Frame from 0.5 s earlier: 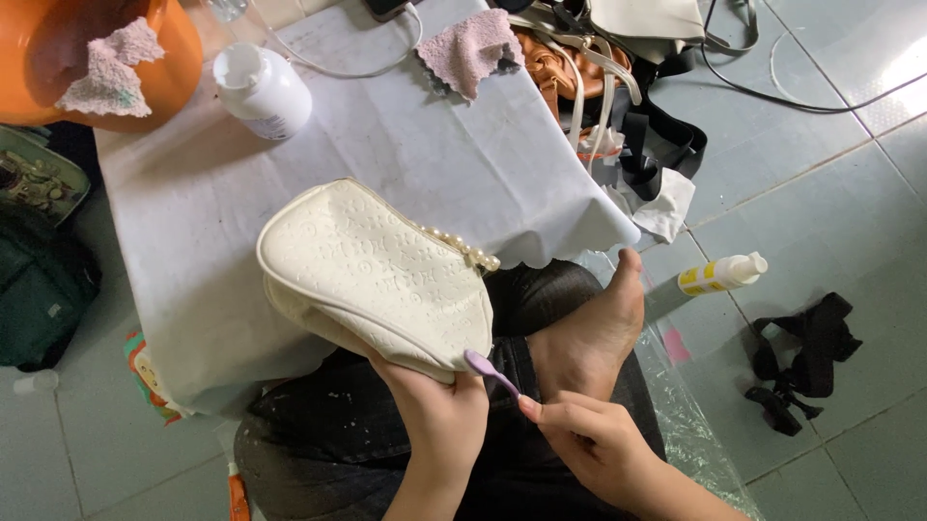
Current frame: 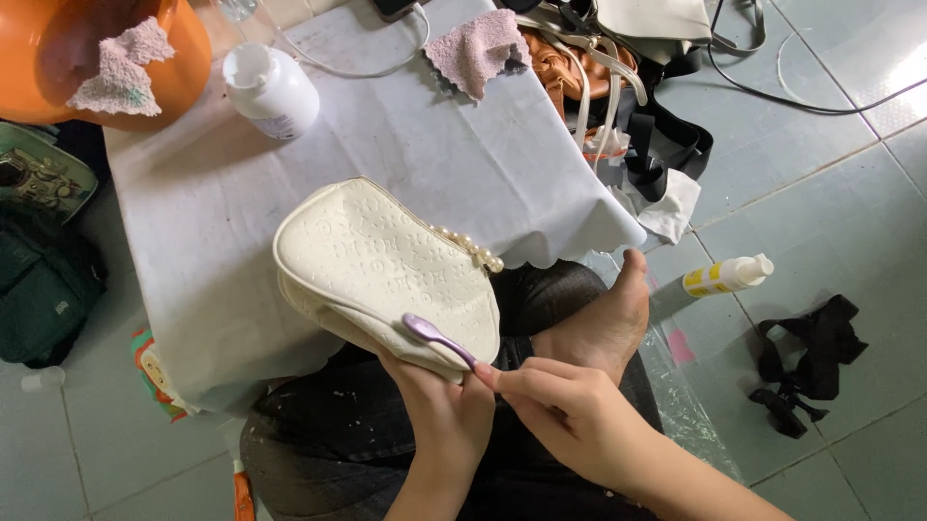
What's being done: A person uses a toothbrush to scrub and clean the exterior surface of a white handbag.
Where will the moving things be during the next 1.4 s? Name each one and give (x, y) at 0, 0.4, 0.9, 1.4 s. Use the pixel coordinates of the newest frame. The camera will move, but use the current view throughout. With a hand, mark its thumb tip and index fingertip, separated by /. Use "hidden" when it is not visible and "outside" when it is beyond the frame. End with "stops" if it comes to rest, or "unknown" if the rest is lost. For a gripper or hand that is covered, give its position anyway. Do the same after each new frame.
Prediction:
purple toothbrush: (452, 346) (488, 375) (503, 377) (475, 364)
left hand: (471, 375)/(382, 310) (463, 369)/(388, 313) (456, 369)/(378, 308) (459, 355)/(377, 292)
right hand: (513, 403)/(480, 377) (536, 423)/(510, 402) (543, 417)/(534, 415) (530, 395)/(503, 382)

